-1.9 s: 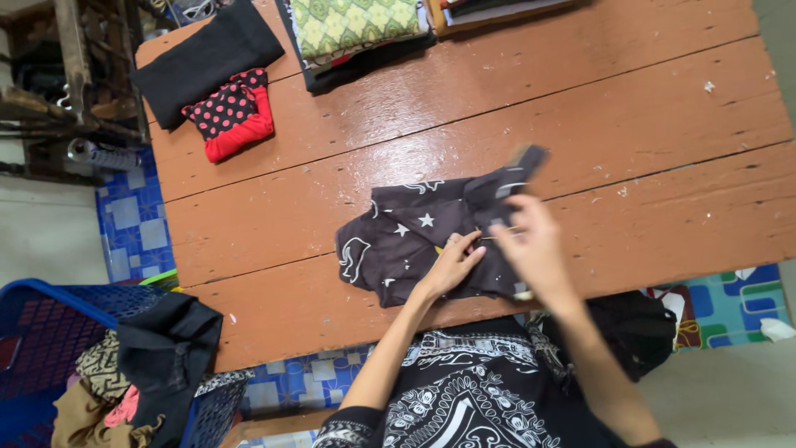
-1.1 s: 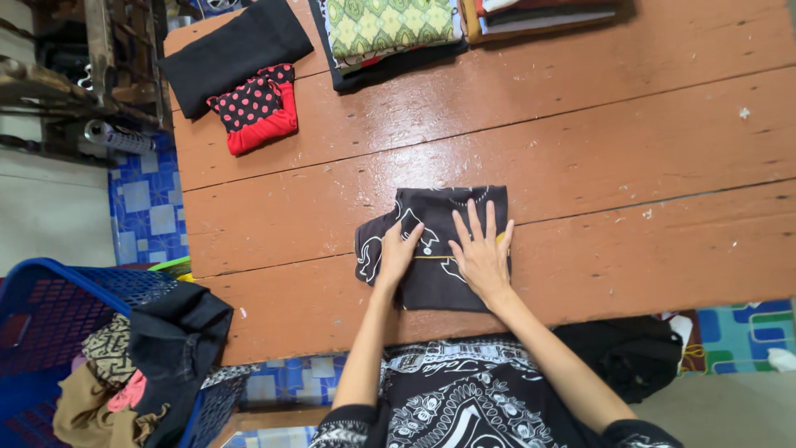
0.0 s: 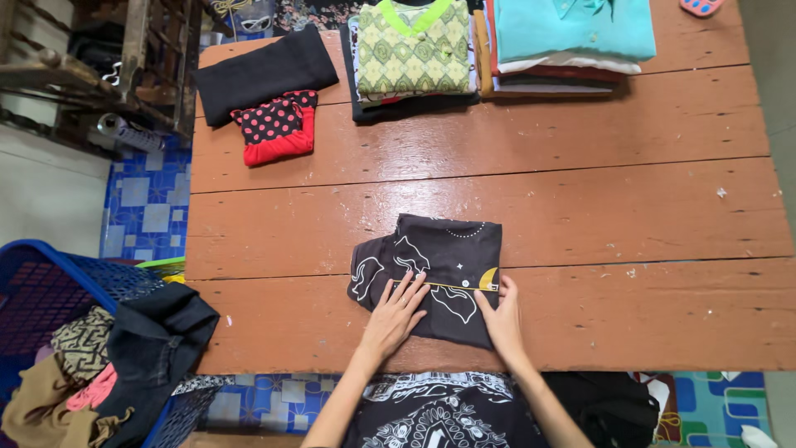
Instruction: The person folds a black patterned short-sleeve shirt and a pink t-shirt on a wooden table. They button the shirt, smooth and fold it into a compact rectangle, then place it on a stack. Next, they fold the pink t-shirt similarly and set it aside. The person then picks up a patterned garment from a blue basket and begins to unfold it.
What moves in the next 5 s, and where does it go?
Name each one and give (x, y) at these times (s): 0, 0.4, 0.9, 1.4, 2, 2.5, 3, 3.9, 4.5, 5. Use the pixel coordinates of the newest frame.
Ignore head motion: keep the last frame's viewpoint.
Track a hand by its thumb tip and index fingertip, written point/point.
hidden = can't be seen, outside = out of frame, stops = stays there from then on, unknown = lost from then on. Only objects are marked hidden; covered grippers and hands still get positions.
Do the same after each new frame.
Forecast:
black star-patterned shirt: (433, 277) (434, 241) (434, 269) (436, 271) (428, 117) (403, 32) (402, 35) (391, 23) stops
pink t-shirt with bear print: (94, 388) (94, 388) (94, 388) (94, 388) (94, 388) (94, 388) (94, 388) (94, 388) (94, 388) (137, 364)
left hand: (424, 313)/(426, 285) (393, 244)/(422, 241) (362, 244)/(383, 257) (394, 276)/(395, 270) (373, 111)/(381, 91) (368, 45)/(363, 27) (365, 59)/(351, 36) (291, 345)/(293, 336) (136, 381)/(133, 376) (155, 356)/(141, 354)
right hand: (479, 293)/(497, 277) (460, 273)/(460, 242) (455, 338)/(445, 312) (468, 290)/(470, 280) (480, 96)/(462, 68) (448, 31)/(445, 11) (445, 34)/(451, 18) (400, 257)/(394, 254) (172, 324)/(153, 319) (127, 344)/(130, 330)

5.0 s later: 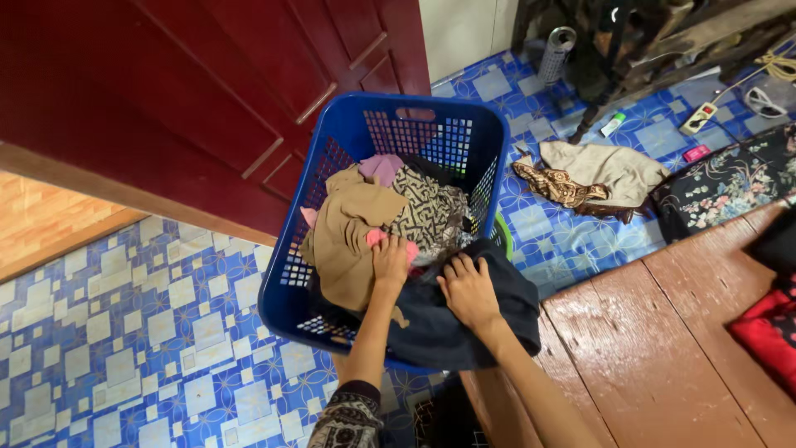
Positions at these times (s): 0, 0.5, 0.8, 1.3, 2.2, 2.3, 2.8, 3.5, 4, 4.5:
pink t-shirt with bear print: (393, 246) (410, 232) (446, 234) (656, 351) outside outside outside outside outside outside
left hand: (405, 259)/(402, 244) (398, 209)/(397, 215) (428, 199)/(439, 205) (572, 239)/(581, 237) (592, 402)/(592, 395) (614, 424)/(619, 412) (557, 402)/(557, 391) (647, 440)/(637, 419) (621, 373)/(625, 368) (661, 415)/(667, 394)
right hand: (439, 279)/(447, 266) (448, 276)/(450, 255) (452, 280)/(480, 235) (758, 412)/(748, 392) outside outside outside outside outside outside

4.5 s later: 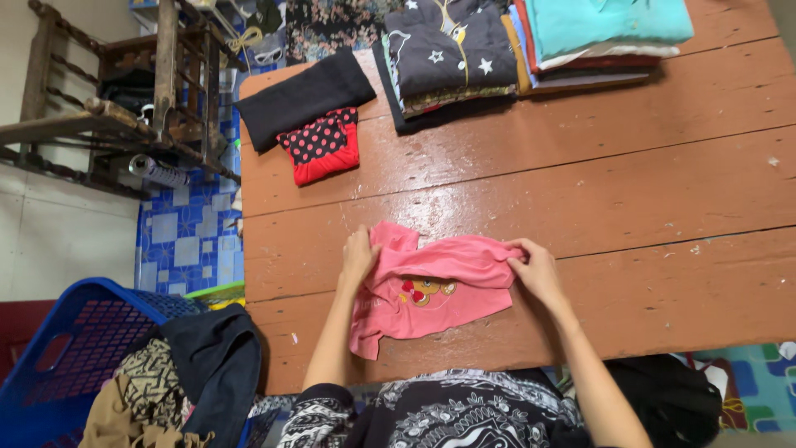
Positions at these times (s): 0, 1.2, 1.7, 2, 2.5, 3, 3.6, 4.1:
pink t-shirt with bear print: (433, 280) (539, 219) (536, 126) (514, 233) (520, 264) (505, 269) (510, 268) (509, 250)
left hand: (381, 242)/(369, 232) (399, 145)/(402, 137) (410, 162)/(412, 142) (421, 313)/(424, 301) (443, 257)/(419, 246) (404, 238)/(407, 240) (400, 230)/(394, 236) (464, 212)/(442, 186)
right hand: (511, 259)/(508, 247) (645, 121)/(646, 120) (677, 148)/(680, 133) (611, 302)/(604, 284) (557, 255)/(566, 219) (553, 233)/(559, 204) (554, 228)/(561, 201) (549, 198)/(556, 170)

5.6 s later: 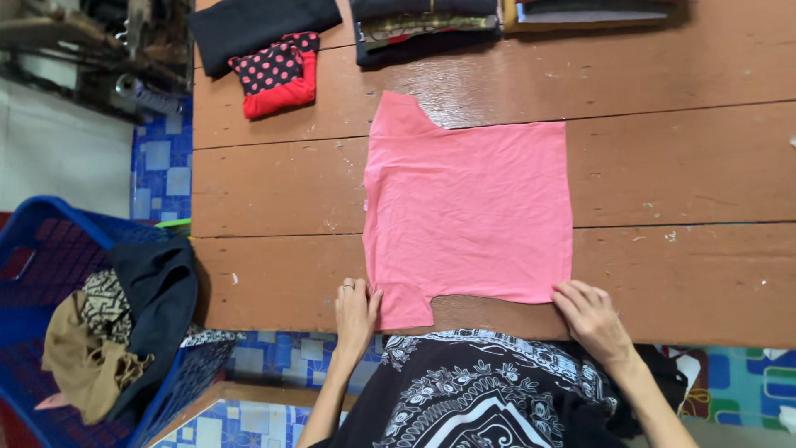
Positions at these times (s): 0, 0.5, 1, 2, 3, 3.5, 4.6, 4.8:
pink t-shirt with bear print: (466, 214) (468, 192) (465, 189) (469, 209) (469, 218) (470, 210) (478, 224) (472, 223)
left hand: (377, 289)/(364, 292) (365, 206)/(361, 201) (371, 225)/(366, 228) (427, 266)/(406, 231) (414, 271)/(394, 242) (371, 257)/(366, 244) (385, 211)/(371, 206) (383, 193)/(374, 194)
right hand: (564, 310)/(556, 290) (567, 212)/(570, 203) (555, 236)/(554, 228) (498, 285)/(497, 247) (384, 225)/(372, 213) (416, 244)/(409, 235) (465, 209)/(465, 177) (489, 185)/(492, 154)

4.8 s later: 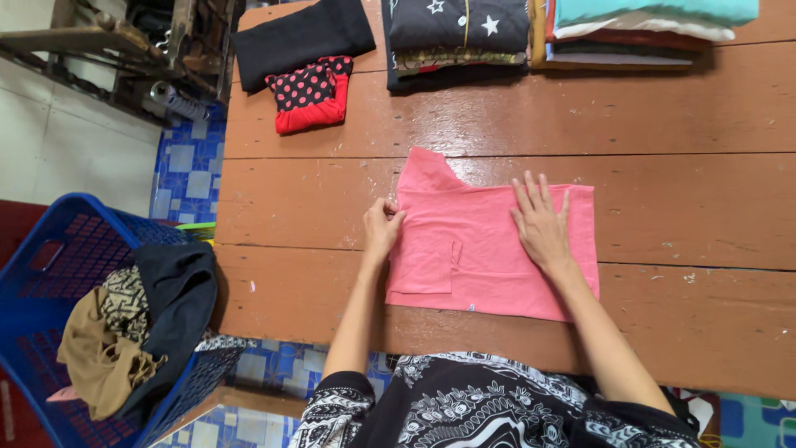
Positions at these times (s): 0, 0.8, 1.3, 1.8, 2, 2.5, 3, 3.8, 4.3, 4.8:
pink t-shirt with bear print: (491, 246) (496, 241) (496, 241) (494, 243) (497, 246) (497, 258) (494, 261) (491, 264) (492, 266) (488, 257)
left hand: (404, 210)/(394, 210) (470, 223)/(459, 192) (484, 201)/(491, 170) (449, 181)/(459, 171) (442, 172)/(446, 170) (415, 213)/(423, 199) (418, 253)/(422, 245) (398, 211)/(392, 211) (402, 216)/(402, 209) (390, 204)/(397, 199)
right hand: (511, 211)/(516, 180) (538, 213)/(546, 183) (578, 209)/(570, 179) (582, 200)/(587, 185) (584, 199)/(589, 189) (587, 254)/(590, 244) (575, 269)/(578, 259) (443, 273)/(435, 257) (446, 280)/(440, 264) (445, 274)/(435, 259)

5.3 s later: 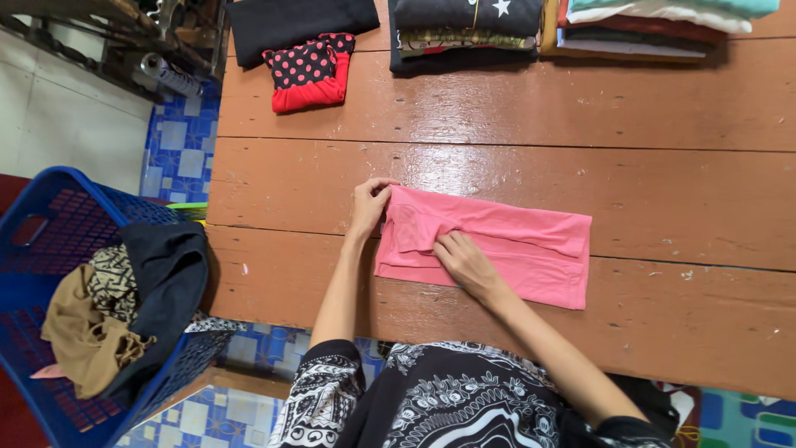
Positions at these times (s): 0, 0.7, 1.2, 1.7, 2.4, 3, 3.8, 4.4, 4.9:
left hand: (390, 188)/(397, 183) (389, 187)/(392, 177) (407, 235)/(398, 218) (394, 241)/(396, 231) (387, 203)/(399, 198) (403, 191)/(396, 188) (432, 233)/(417, 200) (452, 228)/(457, 216) (456, 239)/(447, 203)
right hand: (441, 258)/(436, 245) (434, 261)/(439, 252) (431, 234)/(431, 222) (442, 251)/(431, 233) (399, 251)/(409, 237) (460, 213)/(462, 205) (558, 237)/(585, 220) (573, 244)/(572, 233) (552, 238)/(575, 235)

